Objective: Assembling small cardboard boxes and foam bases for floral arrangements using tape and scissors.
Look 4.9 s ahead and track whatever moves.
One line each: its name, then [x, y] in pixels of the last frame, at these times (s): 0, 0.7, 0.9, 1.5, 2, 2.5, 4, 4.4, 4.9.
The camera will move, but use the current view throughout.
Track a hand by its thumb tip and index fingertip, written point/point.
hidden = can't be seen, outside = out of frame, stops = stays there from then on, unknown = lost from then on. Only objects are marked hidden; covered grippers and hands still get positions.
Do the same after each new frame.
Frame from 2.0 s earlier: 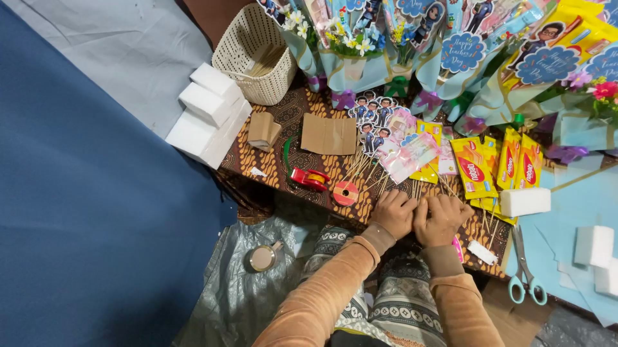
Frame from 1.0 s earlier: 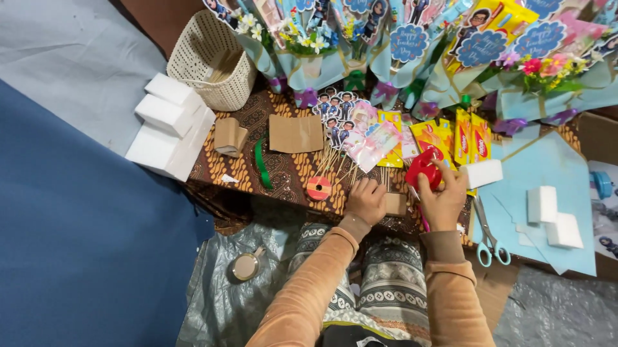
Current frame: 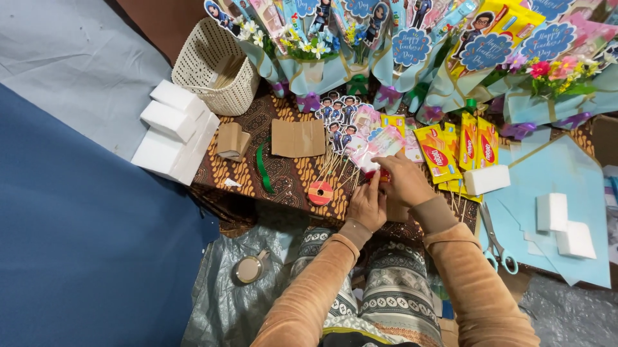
left hand: [384, 193]/[378, 169] [383, 195]/[383, 171] [381, 194]/[382, 170] [379, 194]/[380, 170] [381, 195]/[380, 170] [380, 193]/[382, 170] [378, 196]/[383, 174] [380, 196]/[383, 192] [379, 200]/[377, 202]
right hand: [385, 185]/[376, 161] [386, 189]/[384, 174] [385, 192]/[382, 175] [400, 185]/[395, 179] [393, 185]/[394, 184] [408, 188]/[411, 189] [425, 182]/[427, 184] [397, 187]/[408, 180] [380, 176]/[378, 153]

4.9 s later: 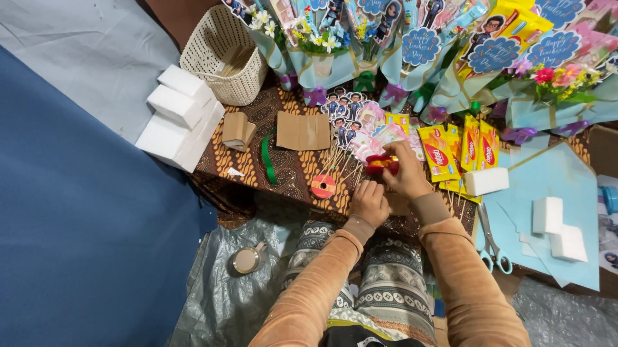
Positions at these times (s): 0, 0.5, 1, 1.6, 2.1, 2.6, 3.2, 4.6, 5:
small folded cardboard box: [395, 203] [396, 203] [394, 205] [391, 207] [385, 208] [386, 209] [383, 207] [388, 202] [386, 202]
left hand: [382, 195]/[381, 197] [384, 193]/[386, 191] [387, 190]/[384, 192] [388, 201]/[386, 192] [381, 208]/[382, 198] [385, 209]/[380, 200] [386, 209]/[378, 191] [383, 204]/[382, 195] [379, 203]/[382, 194]
right hand: [385, 172]/[384, 149] [401, 166]/[420, 153] [370, 172]/[406, 151] [396, 201]/[403, 192] [400, 192]/[398, 196] [395, 197]/[392, 199] [387, 197]/[389, 199] [389, 197]/[397, 192] [387, 200]/[396, 192]

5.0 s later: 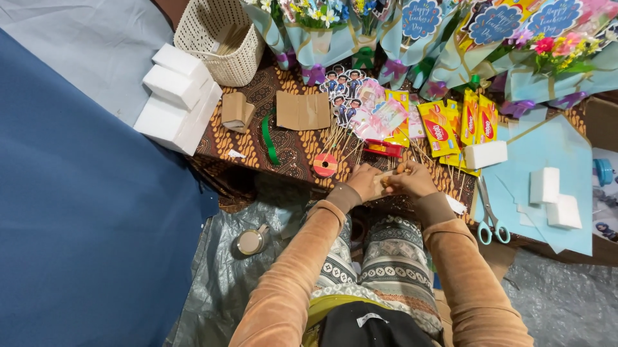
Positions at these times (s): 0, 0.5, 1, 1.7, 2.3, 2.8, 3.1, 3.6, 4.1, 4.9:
left hand: [378, 182]/[382, 174] [376, 182]/[380, 173] [372, 179]/[373, 173] [378, 182]/[371, 178] [379, 197]/[373, 170] [378, 192]/[376, 166] [352, 190]/[352, 169] [349, 219]/[318, 176] [349, 208]/[326, 169] [354, 192]/[346, 155]
right hand: [387, 179]/[395, 171] [380, 182]/[390, 177] [381, 184]/[377, 169] [381, 184]/[385, 171] stops

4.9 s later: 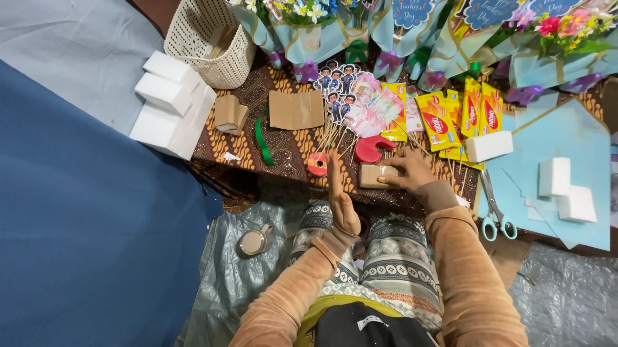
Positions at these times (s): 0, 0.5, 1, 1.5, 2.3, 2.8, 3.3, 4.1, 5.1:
red tape dispenser: [373, 147] [373, 147] [373, 147] [373, 147] [384, 146] [375, 149] [398, 180] [386, 229] [379, 212]
small folded cardboard box: [380, 176] [386, 161] [390, 172] [382, 171] [388, 179] stops
left hand: [341, 194]/[334, 155] [437, 210]/[433, 175] [382, 181]/[384, 149] [375, 182]/[375, 162] [365, 157]/[377, 152] [370, 149]/[370, 142] [388, 170]/[387, 163] [377, 228]/[390, 217] [366, 212]/[378, 198]
right hand: [381, 179]/[382, 165] [452, 178]/[459, 150] [384, 179]/[388, 165] [384, 176]/[387, 157] [434, 187]/[437, 182] [429, 190]/[433, 184] [394, 190]/[417, 151] [397, 228]/[398, 228] [421, 222]/[422, 227]

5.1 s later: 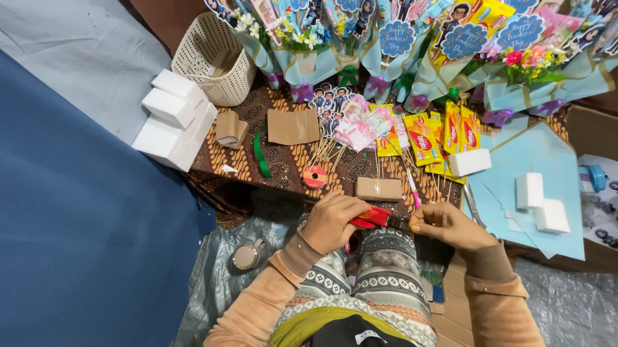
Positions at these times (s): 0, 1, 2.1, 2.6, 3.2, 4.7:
red tape dispenser: [371, 218] [313, 168] [292, 163] stops
left hand: [359, 221]/[369, 206] [314, 177]/[306, 161] [386, 214]/[385, 213] [392, 187]/[388, 186] [392, 175]/[392, 177] [387, 178]/[387, 182]
right hand: [410, 229]/[412, 234] [422, 224]/[422, 225] [390, 227]/[391, 224] [394, 205]/[398, 202] [399, 191]/[406, 188] [394, 194]/[399, 190]

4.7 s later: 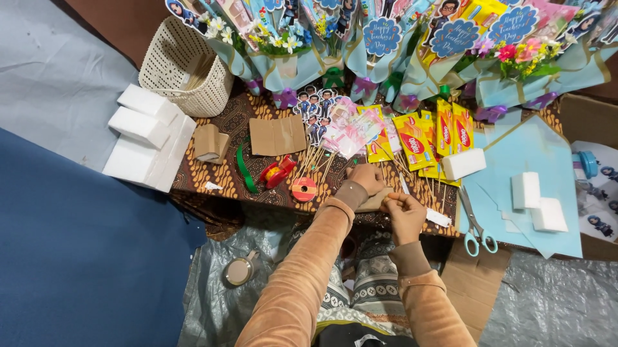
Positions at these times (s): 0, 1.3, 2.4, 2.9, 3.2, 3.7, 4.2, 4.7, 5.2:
small folded cardboard box: [375, 200] [378, 200] [380, 200] [385, 205] [385, 209] [385, 212] [384, 208] stops
left hand: [379, 179]/[379, 184] [376, 218]/[381, 190] [378, 214]/[381, 189] [375, 216]/[392, 192] [376, 216]/[392, 195] [380, 217]/[391, 198] [376, 214]/[389, 195] [380, 215]/[393, 187] [379, 213]/[393, 187]
right hand: [387, 199]/[391, 195] [388, 201]/[393, 196] [391, 204]/[403, 204] [388, 215]/[393, 196] [388, 215]/[395, 206] [388, 214]/[397, 211] [394, 209]/[391, 200] [388, 216]/[391, 194] [398, 216]/[390, 189]

